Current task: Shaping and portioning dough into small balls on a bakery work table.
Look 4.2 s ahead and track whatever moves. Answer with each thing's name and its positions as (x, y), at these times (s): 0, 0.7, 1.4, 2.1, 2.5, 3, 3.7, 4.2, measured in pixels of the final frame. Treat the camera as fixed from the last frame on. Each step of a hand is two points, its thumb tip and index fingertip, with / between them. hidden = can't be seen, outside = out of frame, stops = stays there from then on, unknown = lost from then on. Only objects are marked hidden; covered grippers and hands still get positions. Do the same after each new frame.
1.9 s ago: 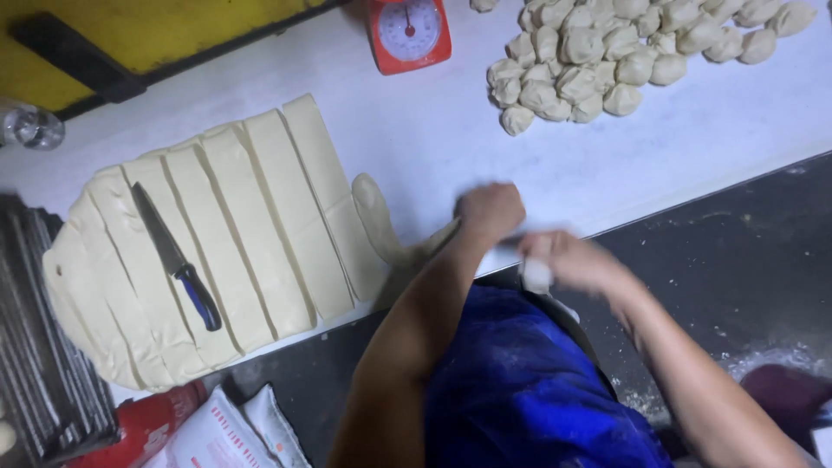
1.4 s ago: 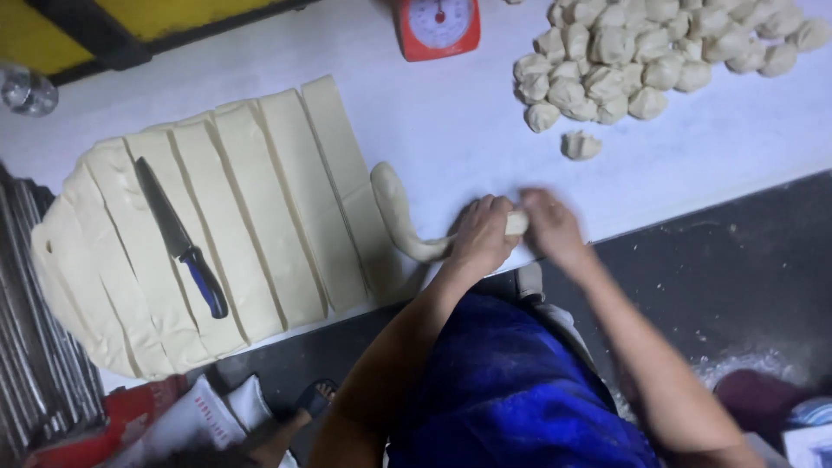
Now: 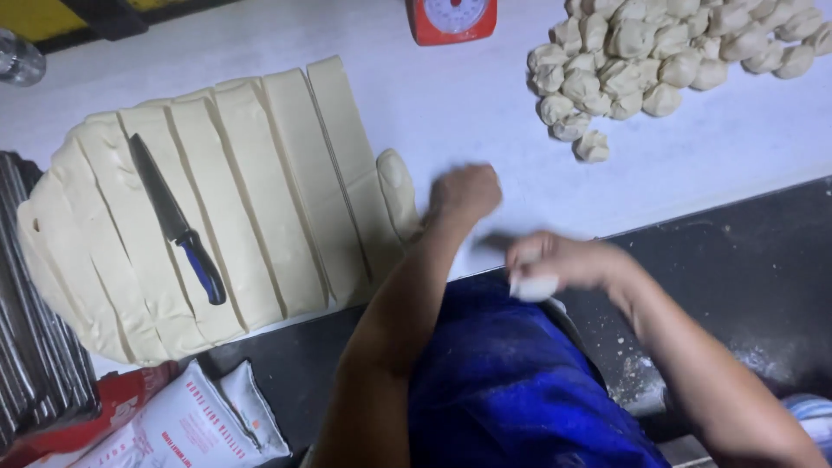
rolled dough rope: (419, 227) (431, 234) (420, 231) (505, 217) (503, 218) (486, 214) (481, 212) (471, 210)
small dough ball: (533, 283) (498, 99) stops
small dough ball: hidden (509, 195) (530, 132) stops
left hand: (493, 187)/(487, 189) (501, 213)/(487, 201) (410, 190)/(395, 163) (509, 218)/(487, 207) (543, 234)/(540, 197) (537, 236)/(536, 199) (532, 220)/(532, 170) (499, 228)/(493, 200)
right hand: (503, 268)/(497, 268) (494, 186)/(488, 193) (453, 248)/(447, 220) (552, 228)/(557, 191) (561, 227)/(571, 196) (545, 196)/(542, 198) (664, 195)/(700, 182) (505, 182)/(504, 184)

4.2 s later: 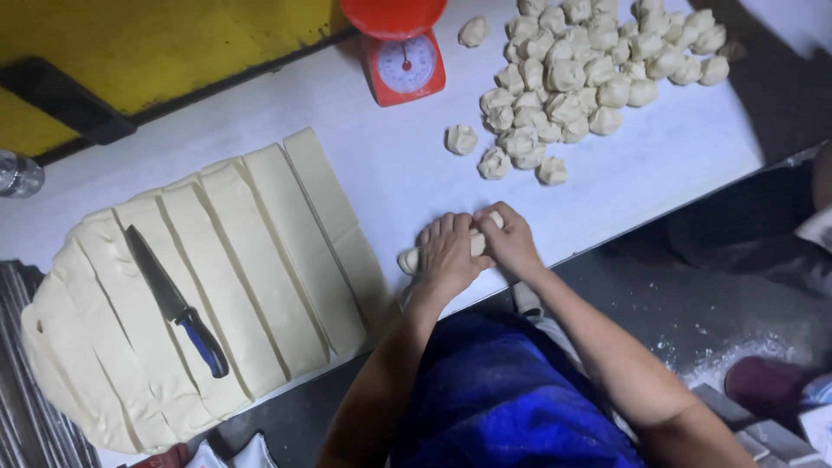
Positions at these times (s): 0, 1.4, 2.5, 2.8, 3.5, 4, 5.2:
rolled dough rope: (451, 242) (446, 236) (438, 241) (414, 248) (433, 220) (426, 249) (423, 196)
small dough ball: hidden (595, 135) (583, 158) stops
small dough ball: hidden hidden (509, 144) (479, 142) stops
small dough ball: hidden hidden hidden hidden (486, 253) (510, 190) (510, 190)
left hand: (480, 254)/(469, 229) (472, 248)/(454, 222) (466, 251)/(442, 225) (436, 257)/(420, 234) (454, 203)/(448, 209) (432, 270)/(419, 238) (450, 186)/(435, 197)
right hand: (477, 211)/(477, 212) (575, 157)/(592, 147) (497, 162)/(502, 139) (421, 221)/(426, 227) (475, 272)/(469, 274) (452, 262)/(452, 229) (478, 287)/(460, 268)

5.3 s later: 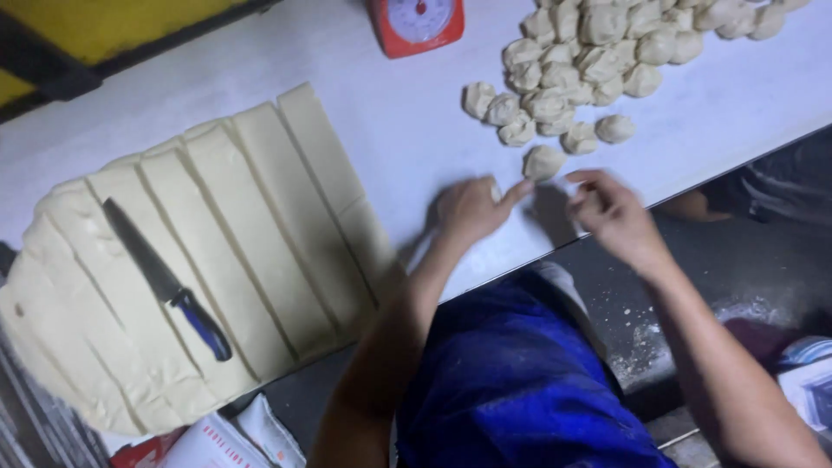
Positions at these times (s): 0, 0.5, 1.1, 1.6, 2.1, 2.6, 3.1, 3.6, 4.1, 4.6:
rolled dough rope: (481, 199) (620, 134) hidden hidden hidden hidden hidden hidden hidden hidden
long dough strip: (342, 195) (342, 195) (342, 195) (364, 193) (363, 198) (430, 232) (540, 213) (524, 207) (523, 212) (538, 202)
small dough ball: (591, 204) (667, 118) hidden hidden hidden hidden hidden hidden hidden hidden
left hand: (519, 188)/(491, 196) (620, 139)/(615, 96) (350, 222)/(359, 246) (249, 118)/(258, 102) (358, 104)/(359, 98) (214, 237)/(264, 229) (481, 241)/(457, 216) (460, 218)/(451, 196) (467, 222)/(446, 206) (548, 231)/(524, 187)
right hand: (574, 212)/(564, 183) (635, 109)/(635, 110) (411, 220)/(404, 217) (307, 102)/(291, 87) (383, 235)/(394, 198) (495, 307)/(462, 238) (504, 253)/(496, 200) (471, 247)/(466, 206) (479, 234)/(480, 192) (615, 221)/(609, 163)

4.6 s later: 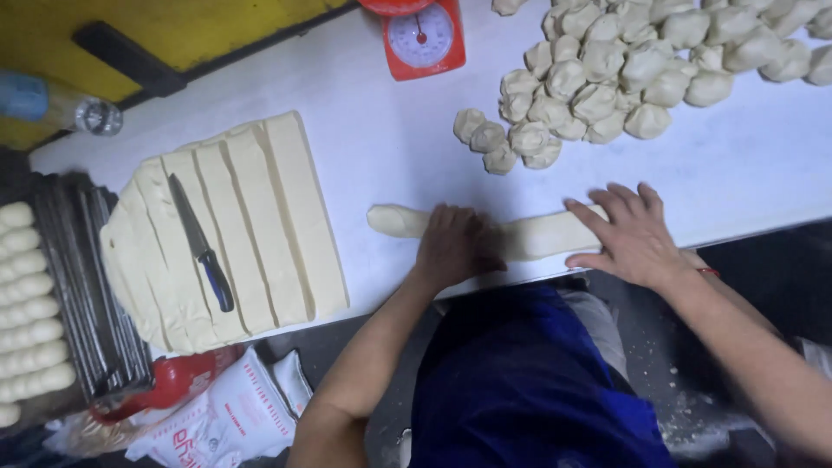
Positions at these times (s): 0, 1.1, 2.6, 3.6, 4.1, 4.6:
long dough strip: (501, 237) (396, 270) (399, 257) (380, 264) (383, 265) (371, 262)
small dough ball: hidden hidden (498, 246) (537, 194) stops
left hand: (494, 266)/(479, 221) (434, 274)/(434, 246) (477, 279)/(472, 242) (453, 266)/(449, 235) (443, 267)/(435, 232) (438, 239)/(438, 236)
right hand: (559, 269)/(560, 209) (447, 290)/(453, 254) (488, 235)/(489, 241) (457, 228)/(459, 236) (479, 225)/(492, 207) (448, 270)/(448, 277)

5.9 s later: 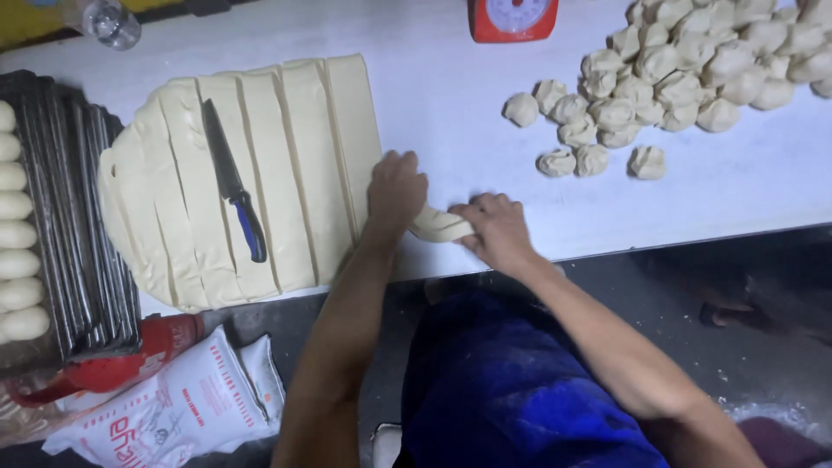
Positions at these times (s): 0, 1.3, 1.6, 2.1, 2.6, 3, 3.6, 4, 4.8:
long dough strip: (435, 225) (509, 217) (512, 219) (503, 208) (485, 209) (484, 199) (467, 211) (472, 183) (494, 215)
small dough ball: hidden (582, 238) (629, 188) (624, 176) stops
small dough ball: hidden hidden hidden hidden hidden hidden hidden (520, 229) (501, 148)
left hand: (426, 175)/(415, 172) (568, 213)/(564, 216) (543, 239)/(545, 197) (549, 220)/(549, 207) (507, 225)/(504, 197) (525, 209)/(520, 206) (480, 225)/(474, 196) (495, 166)/(490, 178) (491, 236)/(488, 199)
right hand: (461, 239)/(455, 211) (582, 227)/(568, 233) (626, 203)/(633, 190) (567, 199)/(559, 207) (538, 191)/(538, 187) (536, 201)/(531, 212) (480, 187)/(480, 194) (513, 218)/(508, 225) (504, 189)/(500, 199)

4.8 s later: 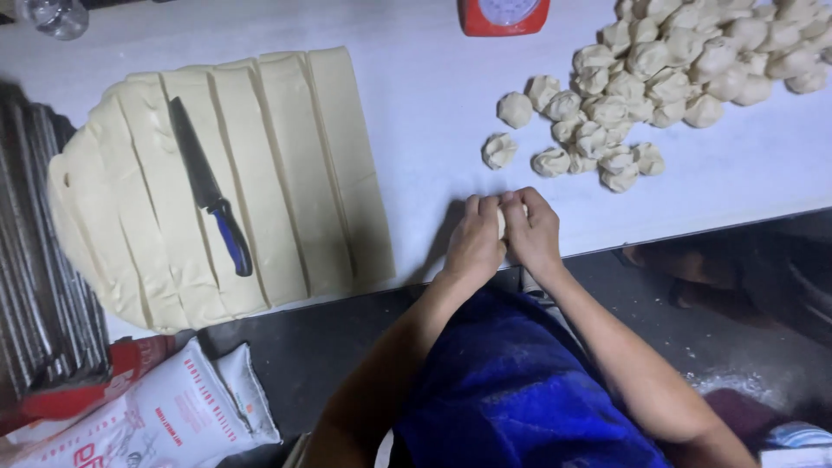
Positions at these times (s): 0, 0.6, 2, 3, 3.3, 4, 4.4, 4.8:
long dough strip: (499, 221) (497, 199) (505, 204) hidden hidden hidden hidden hidden
small dough ball: (551, 162) (551, 162) (551, 162) (548, 162) (535, 143) hidden hidden hidden
small dough ball: (499, 151) (499, 151) (499, 151) (503, 146) (484, 114) hidden hidden hidden
left hand: (496, 242)/(493, 205) (509, 188)/(504, 190) (517, 218)/(508, 185) (508, 158)/(497, 129) (508, 120)/(500, 105) (564, 158)/(565, 135) (661, 89)/(666, 26) (456, 172)/(432, 185)
right hand: (511, 195)/(504, 204) (535, 202)/(519, 214) (512, 181)/(505, 188) (533, 189)/(558, 158) (526, 149)/(545, 139) (643, 179)/(667, 125) (681, 90)/(702, 52) (502, 169)/(498, 169)

